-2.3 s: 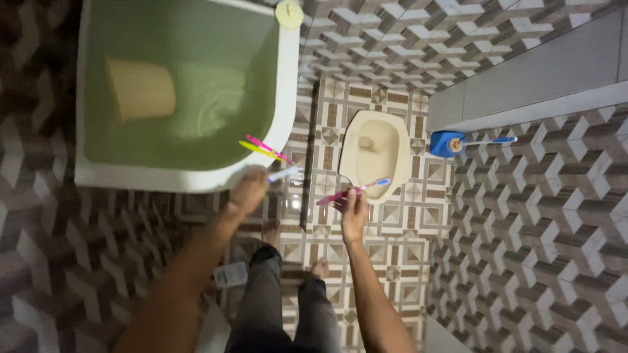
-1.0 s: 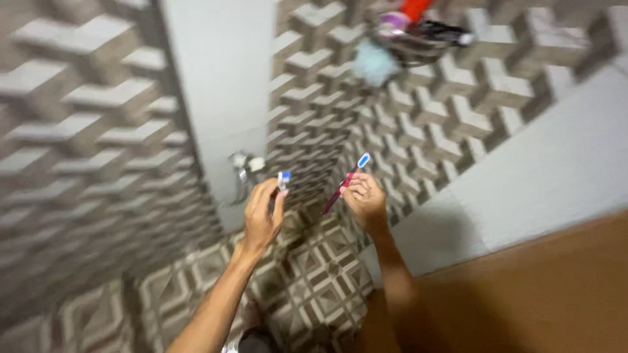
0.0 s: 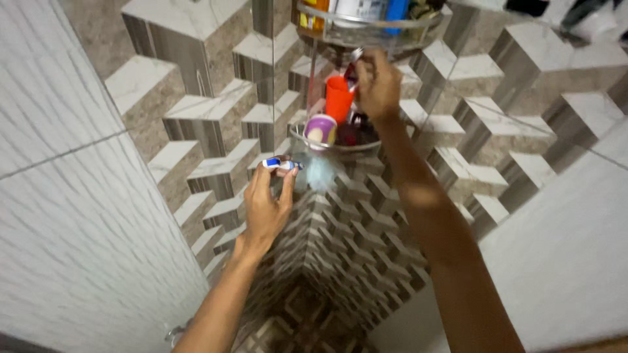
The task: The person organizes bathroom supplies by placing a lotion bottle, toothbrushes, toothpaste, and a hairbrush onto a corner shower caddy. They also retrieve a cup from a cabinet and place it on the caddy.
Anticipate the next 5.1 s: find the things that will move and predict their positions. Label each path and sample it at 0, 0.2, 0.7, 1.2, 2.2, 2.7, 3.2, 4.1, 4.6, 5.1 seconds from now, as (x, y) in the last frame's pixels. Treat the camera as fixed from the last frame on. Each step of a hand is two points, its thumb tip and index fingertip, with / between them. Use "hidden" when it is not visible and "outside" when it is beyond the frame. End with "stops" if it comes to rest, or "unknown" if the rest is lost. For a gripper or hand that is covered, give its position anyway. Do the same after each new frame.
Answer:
maroon toothbrush with blue head: (353, 69) (338, 70) (350, 82) (327, 80) stops
blue and white toothbrush: (283, 164) (287, 143) (305, 135) (321, 100) (340, 79) stops
left hand: (292, 172)/(284, 164) (298, 151)/(291, 145) (315, 141)/(307, 136) (329, 105)/(324, 103) (332, 107)/(318, 99) (237, 216)/(216, 211) outside unknown
right hand: (357, 64)/(363, 60) (338, 75)/(345, 75) (350, 89)/(359, 89) (349, 92)/(352, 89) (378, 148)/(378, 136) (291, 204)/(272, 166) outside unknown

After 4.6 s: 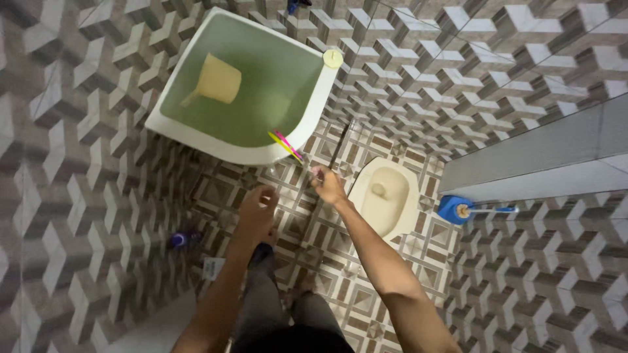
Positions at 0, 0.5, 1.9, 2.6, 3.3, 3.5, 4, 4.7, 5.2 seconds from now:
bright pink toothbrush: (289, 146) (287, 140) (413, 264) outside hidden hidden hidden hidden hidden
left hand: (276, 194)/(273, 191) (255, 149)/(252, 147) (412, 245)/(419, 234) outside outside outside outside outside outside
right hand: (315, 180)/(314, 171) (291, 145)/(291, 143) (418, 276)/(435, 261) outside unknown

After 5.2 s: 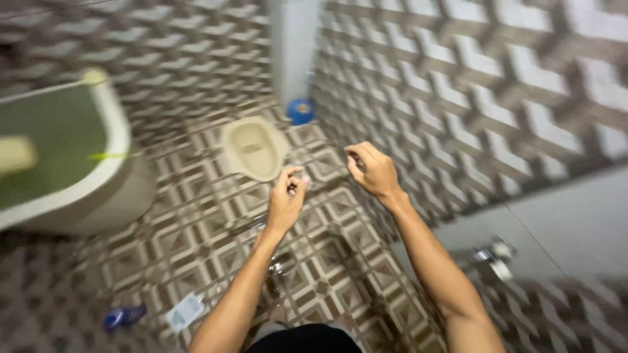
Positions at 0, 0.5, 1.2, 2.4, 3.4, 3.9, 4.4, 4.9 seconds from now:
yellow toothbrush: (111, 156) (111, 156) (124, 161) (192, 118) outside outside outside outside
left hand: (306, 180)/(301, 169) (112, 181)/(102, 177) (68, 154)/(66, 159) (189, 134)/(191, 130) outside outside outside outside
right hand: (351, 157)/(348, 148) (152, 160)/(147, 153) (138, 163)/(138, 156) (217, 120)/(237, 99) outside outside outside outside

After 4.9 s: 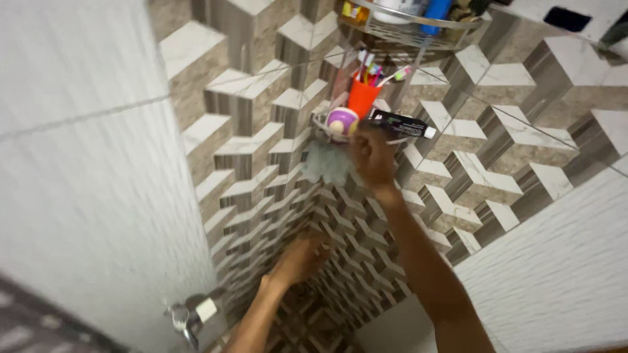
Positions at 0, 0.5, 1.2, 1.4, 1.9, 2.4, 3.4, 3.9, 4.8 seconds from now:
left hand: (328, 253)/(331, 244) outside unknown
right hand: (354, 139)/(357, 135) (252, 319)/(250, 312) unknown

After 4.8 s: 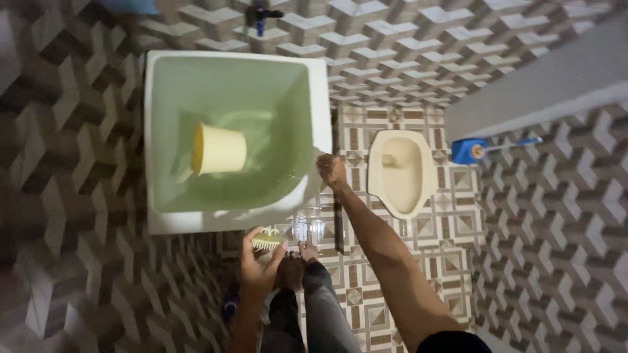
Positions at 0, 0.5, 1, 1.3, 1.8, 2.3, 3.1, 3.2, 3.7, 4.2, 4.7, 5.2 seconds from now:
round pale yellow hairbrush: (266, 240) (353, 248) outside outside outside outside outside outside hidden hidden hidden hidden
left hand: (283, 246)/(263, 229) (369, 260)/(350, 225) outside outside outside outside outside outside outside outside outside outside
right hand: (319, 167)/(318, 156) (457, 248)/(491, 237) outside outside outside outside outside outside unknown

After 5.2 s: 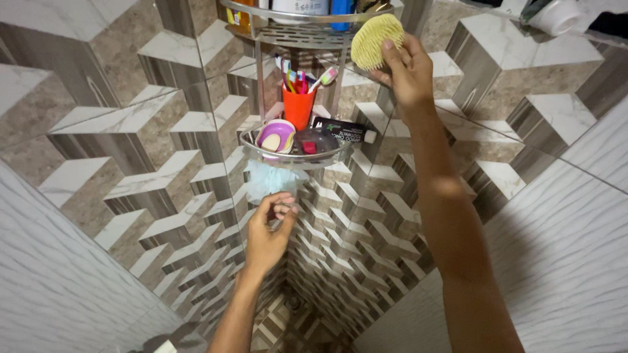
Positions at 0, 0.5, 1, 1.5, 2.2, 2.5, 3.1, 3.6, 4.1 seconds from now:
left hand: (293, 211)/(290, 196) (300, 219)/(296, 205) (284, 239)/(280, 230) (197, 319)/(202, 321) (185, 347)/(160, 310) outside/(189, 318) outside/(239, 339) outside (282, 343)/outside
right hand: (390, 45)/(387, 36) (371, 99)/(379, 91) (291, 227)/(285, 233) (232, 288)/(226, 285) (225, 304)/(223, 285) (234, 317)/(247, 296) (263, 333)/(271, 327) (292, 326)/(309, 306) (313, 285)/(316, 278)

